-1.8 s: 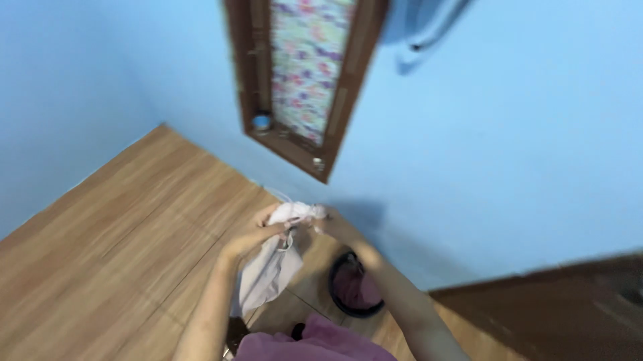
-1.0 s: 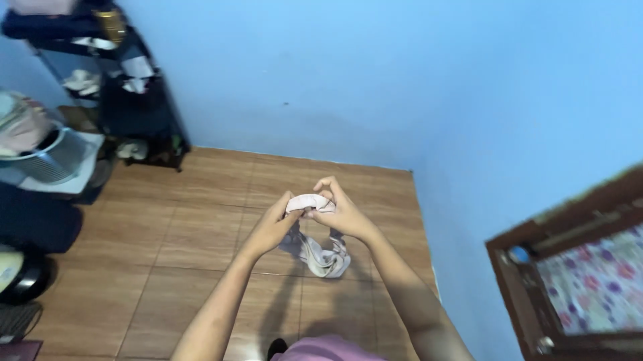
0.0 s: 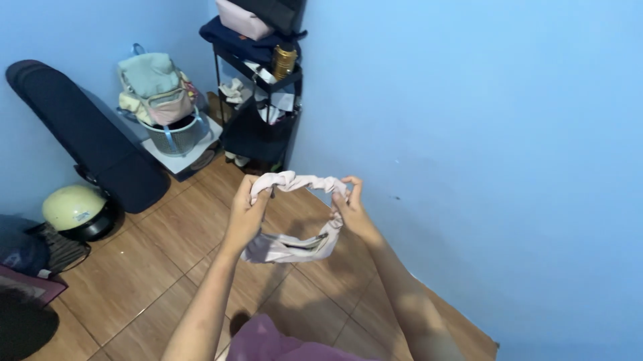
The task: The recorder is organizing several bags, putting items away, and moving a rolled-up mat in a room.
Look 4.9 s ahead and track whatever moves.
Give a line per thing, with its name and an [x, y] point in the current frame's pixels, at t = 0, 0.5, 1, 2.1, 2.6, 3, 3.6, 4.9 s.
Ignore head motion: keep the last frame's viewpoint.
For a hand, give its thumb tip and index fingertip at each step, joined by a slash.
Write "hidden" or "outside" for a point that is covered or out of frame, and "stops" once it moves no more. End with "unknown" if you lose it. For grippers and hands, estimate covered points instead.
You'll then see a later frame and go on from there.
pale pink bag with ruched strap: [291, 246] [277, 162] [276, 116] [286, 107] [287, 90] [284, 90] [284, 90] hidden
left hand: [268, 188]/[268, 190] [255, 102]/[257, 97] [258, 58]/[266, 50] [269, 61]/[270, 54] [269, 42]/[272, 37] [261, 62]/[271, 64] [319, 104]/[332, 112] outside
right hand: [335, 195]/[344, 181] [317, 108]/[326, 101] [310, 70]/[306, 68] [297, 60]/[294, 56] [313, 52]/[308, 50] [310, 72]/[307, 69] [364, 135]/[362, 130] outside

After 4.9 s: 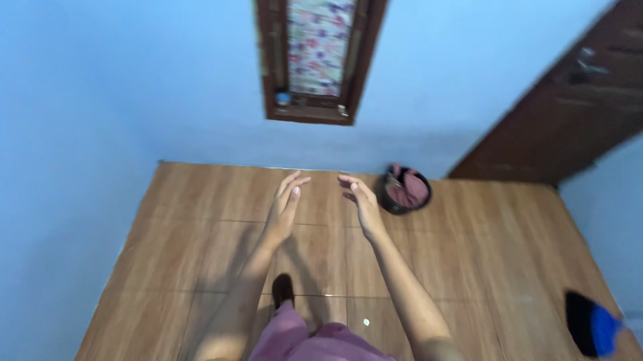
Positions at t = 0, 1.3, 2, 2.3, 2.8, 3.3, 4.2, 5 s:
dusty rose zippered bag: [406, 190] [406, 190] [413, 195] [411, 200] [419, 187] [434, 165] [405, 153] [262, 291]
left hand: [296, 187]/[308, 179] [432, 109]/[438, 115] [418, 159]/[419, 161] [414, 167]/[415, 167] [408, 168]/[412, 157] [436, 138]/[432, 133] [411, 112]/[408, 103] [226, 265]/[200, 265]
right hand: [355, 184]/[341, 178] [486, 129]/[476, 126] [425, 173]/[421, 170] [412, 188]/[413, 186] [434, 163]/[430, 160] [461, 134]/[457, 134] [411, 127]/[405, 101] [221, 237]/[194, 240]

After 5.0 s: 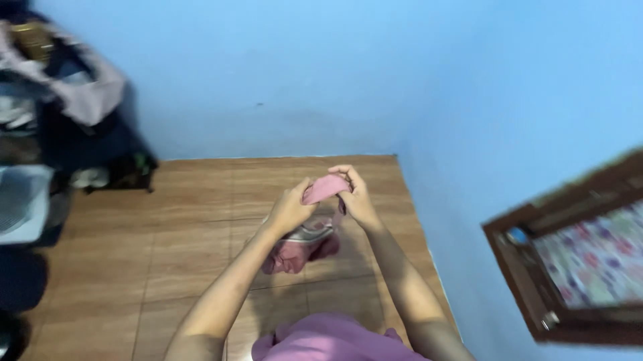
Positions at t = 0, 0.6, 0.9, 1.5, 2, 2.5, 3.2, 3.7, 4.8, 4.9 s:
dusty rose zippered bag: [303, 244] [250, 187] [227, 165] [123, 127] [96, 97] [107, 114] [106, 110] [106, 116] stops
left hand: [316, 199]/[312, 181] [212, 135]/[213, 133] [194, 113]/[182, 114] [46, 59]/[45, 54] [1, 18]/outside [1, 39]/outside [8, 35]/outside outside outside outside
right hand: [338, 190]/[330, 170] [250, 108]/[235, 90] [210, 85]/[206, 75] [94, 37]/[86, 39] [46, 1]/outside [27, 17]/[9, 10] [21, 6]/[14, 2] outside outside outside

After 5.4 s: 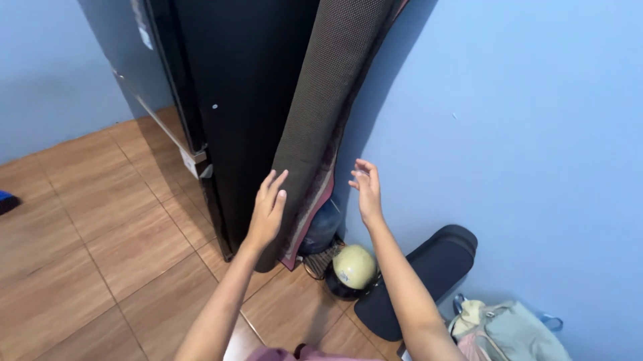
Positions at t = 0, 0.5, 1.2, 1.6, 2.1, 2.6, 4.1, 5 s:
rolled-up dark dotted mat: [320, 115] [320, 115] [346, 83] [343, 89] [359, 125] [394, 199] outside outside
left hand: [283, 191]/[285, 172] [306, 117]/[300, 93] [328, 104]/[306, 67] [326, 100]/[317, 80] [327, 103]/[333, 77] [365, 175]/[364, 134] outside outside
right hand: [360, 172]/[358, 161] [350, 118]/[368, 104] [343, 101]/[357, 90] [340, 86]/[355, 82] [364, 149]/[379, 145] [413, 234]/[439, 225] outside outside

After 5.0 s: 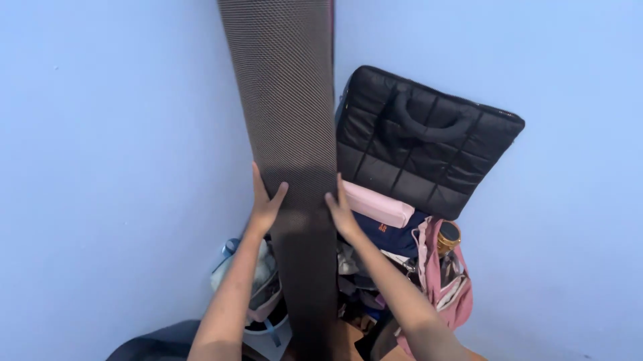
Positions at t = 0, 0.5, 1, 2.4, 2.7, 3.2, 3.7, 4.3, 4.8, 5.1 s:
rolled-up dark dotted mat: [296, 165] [298, 173] [304, 181] hidden hidden hidden hidden hidden hidden hidden
left hand: [287, 182]/[250, 160] [289, 191]/[260, 166] [362, 264]/[372, 251] unknown
right hand: [327, 193]/[340, 173] [333, 201]/[345, 186] [483, 300]/[461, 268] unknown

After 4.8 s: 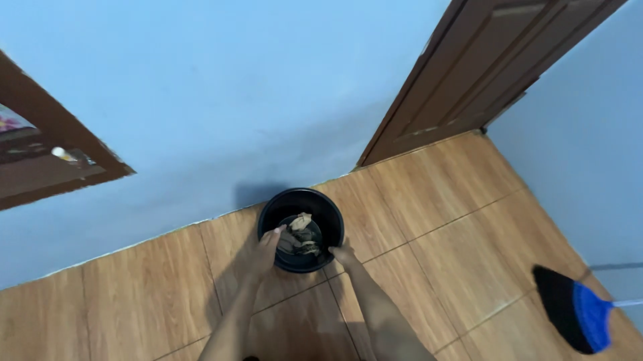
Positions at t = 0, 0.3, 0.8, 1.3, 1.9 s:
black plastic bucket: [300, 231] [297, 231] [385, 226] [581, 218] outside
left hand: [275, 230]/[284, 226] [268, 236]/[273, 231] [365, 243]/[344, 218] [589, 218]/[574, 194] outside/[639, 87]
right hand: [328, 246]/[347, 235] [322, 251]/[338, 255] [439, 266]/[431, 270] outside outside

